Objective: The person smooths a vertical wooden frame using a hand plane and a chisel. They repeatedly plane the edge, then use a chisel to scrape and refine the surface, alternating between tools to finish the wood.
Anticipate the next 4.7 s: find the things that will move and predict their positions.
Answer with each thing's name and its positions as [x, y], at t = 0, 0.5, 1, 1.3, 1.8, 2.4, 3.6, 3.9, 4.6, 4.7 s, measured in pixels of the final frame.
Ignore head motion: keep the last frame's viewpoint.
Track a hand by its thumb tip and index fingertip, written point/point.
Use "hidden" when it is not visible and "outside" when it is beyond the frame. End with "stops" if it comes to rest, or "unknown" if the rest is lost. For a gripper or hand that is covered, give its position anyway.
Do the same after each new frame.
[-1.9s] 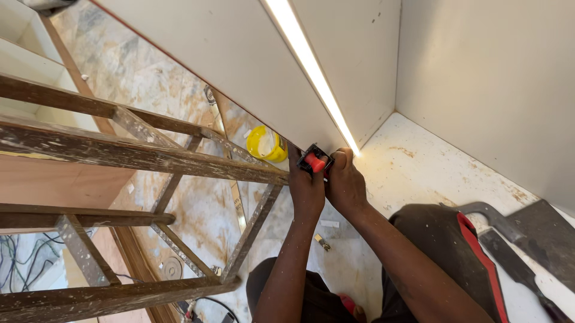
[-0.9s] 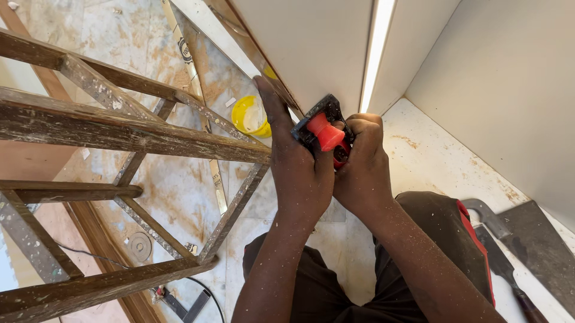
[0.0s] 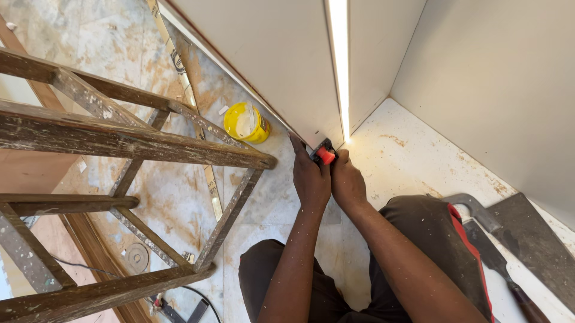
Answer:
black hand plane with red handles: [324, 153] [324, 159] [319, 159] [316, 157] [302, 146] [304, 141] [197, 38] [244, 88] [313, 162] [313, 157]
left hand: [327, 157]/[288, 134] [329, 162]/[296, 142] [325, 160]/[282, 134] [322, 161]/[283, 136] [308, 148]/[258, 114] [304, 151]/[241, 117] [172, 43]/outside [247, 93]/[126, 44] [313, 167]/[279, 145] [311, 165]/[277, 143]
right hand: [329, 161]/[340, 159] [330, 164]/[340, 161] [324, 171]/[340, 158] [324, 171]/[338, 158] [310, 169]/[330, 140] [309, 168]/[325, 139] [208, 109]/[253, 23] [275, 147]/[299, 88] [320, 173]/[331, 160] [319, 173]/[331, 160]

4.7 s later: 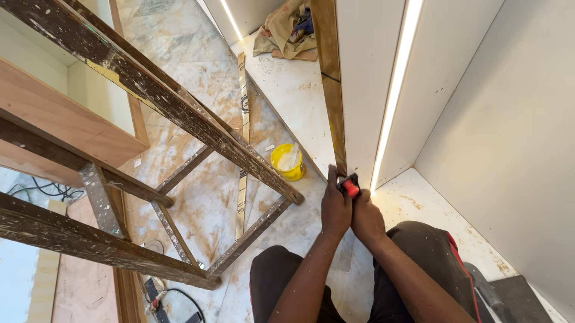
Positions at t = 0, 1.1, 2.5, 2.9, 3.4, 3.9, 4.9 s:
black hand plane with red handles: [349, 187] [359, 239] [351, 192] [350, 185] [352, 181] [343, 178] [351, 202]
left hand: [349, 189]/[327, 166] [332, 216]/[318, 195] [364, 208]/[339, 171] [357, 190]/[341, 169] [372, 196]/[332, 153] [374, 189]/[341, 167] [353, 208]/[342, 185]
right hand: [348, 203]/[360, 197] [345, 260]/[354, 229] [369, 180]/[363, 207] [352, 203]/[363, 193] [343, 200]/[368, 188] [356, 193]/[366, 183] [349, 214]/[356, 207]

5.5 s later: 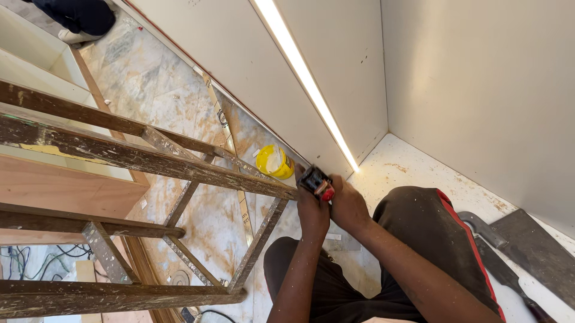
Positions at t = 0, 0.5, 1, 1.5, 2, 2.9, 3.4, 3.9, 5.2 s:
black hand plane with red handles: [317, 183] [293, 144] [303, 163] [326, 179] [319, 138] [338, 174] [318, 133] [330, 174] [334, 174]
left hand: [323, 190]/[297, 167] [307, 159]/[282, 139] [310, 180]/[285, 154] [326, 186]/[303, 163] [325, 158]/[271, 125] [344, 183]/[309, 156] [328, 157]/[275, 121] [332, 182]/[297, 151] [336, 183]/[306, 151]
right hand: [325, 193]/[333, 179] [309, 169]/[321, 153] [316, 177]/[326, 160] [329, 188]/[336, 175] [322, 173]/[325, 162] [336, 195]/[338, 177] [324, 171]/[324, 154] [331, 189]/[334, 173] [333, 186]/[342, 169]

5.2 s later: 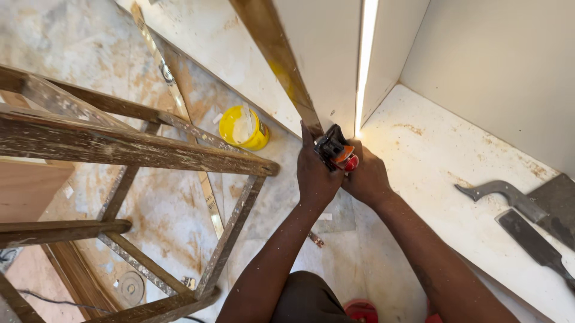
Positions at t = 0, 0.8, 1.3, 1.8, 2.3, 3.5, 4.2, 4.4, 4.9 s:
black hand plane with red handles: [337, 150] [428, 152] [407, 138] [350, 151] [337, 138] [317, 131] [355, 84] [343, 103] [341, 148]
left hand: [341, 162]/[298, 118] [350, 143]/[312, 121] [345, 150]/[314, 131] [363, 186]/[299, 118] [354, 164]/[295, 111] [343, 147]/[258, 96] [360, 104]/[273, 52] [359, 126]/[272, 81] [351, 163]/[295, 126]
right hand: [333, 165]/[346, 142] [389, 173]/[397, 161] [375, 162]/[384, 142] [333, 169]/[359, 143] [339, 165]/[361, 141] [317, 162]/[343, 123] [337, 117]/[366, 91] [334, 135]/[351, 114] [337, 167]/[345, 148]

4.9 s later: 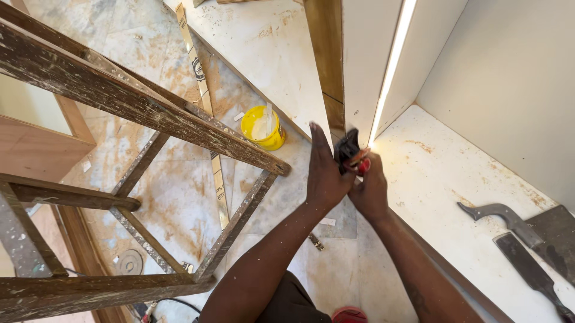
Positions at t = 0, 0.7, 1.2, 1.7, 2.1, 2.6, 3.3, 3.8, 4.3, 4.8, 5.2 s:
black hand plane with red handles: [352, 153] [401, 40] [364, 139] [354, 168] [349, 126] outside [351, 99] [346, 82] [358, 48] [347, 138] [345, 155]
left hand: [359, 169]/[314, 128] [395, 59]/[357, 10] [369, 153]/[312, 96] [361, 186]/[325, 148] [360, 140]/[289, 86] outside [355, 123]/[290, 62] [355, 104]/[281, 24] [358, 82]/outside [351, 155]/[302, 110] [353, 172]/[315, 131]
right hand: [346, 171]/[356, 153] [388, 64]/[407, 41] [348, 158]/[363, 137] [348, 189]/[358, 169] [337, 150]/[364, 121] outside [328, 125]/[351, 106] [336, 107]/[365, 87] [346, 86]/[364, 66] [332, 156]/[357, 138] [337, 175]/[354, 158]

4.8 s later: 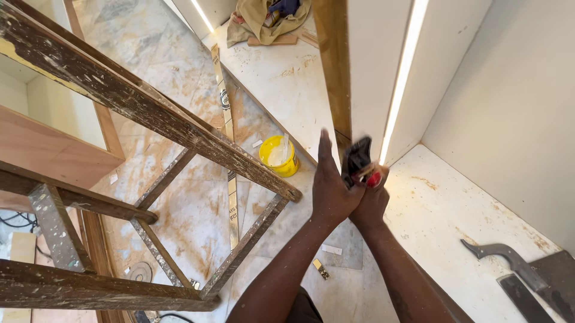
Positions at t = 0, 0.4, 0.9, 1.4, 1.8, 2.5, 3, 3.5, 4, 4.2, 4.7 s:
black hand plane with red handles: [360, 164] [358, 179] [394, 178] [395, 175] [394, 174] [346, 146] [359, 146] [361, 176] [381, 187] [394, 170] [366, 6]
left hand: [363, 181]/[321, 135] [364, 196]/[331, 155] [367, 149]/[338, 130] [358, 165]/[329, 129] [360, 160]/[334, 132] [389, 178]/[314, 110] [380, 170]/[326, 108] [374, 198]/[334, 153] [366, 210]/[337, 161] [367, 180]/[320, 133] [440, 61]/outside
right hand: [344, 179]/[370, 164] [348, 198]/[365, 182] [376, 187]/[383, 180] [378, 183]/[390, 174] [377, 182]/[394, 172] [339, 160]/[367, 140] [346, 158]/[374, 142] [349, 190]/[365, 175] [365, 202]/[384, 193] [375, 182]/[400, 169] [329, 66]/[377, 31]

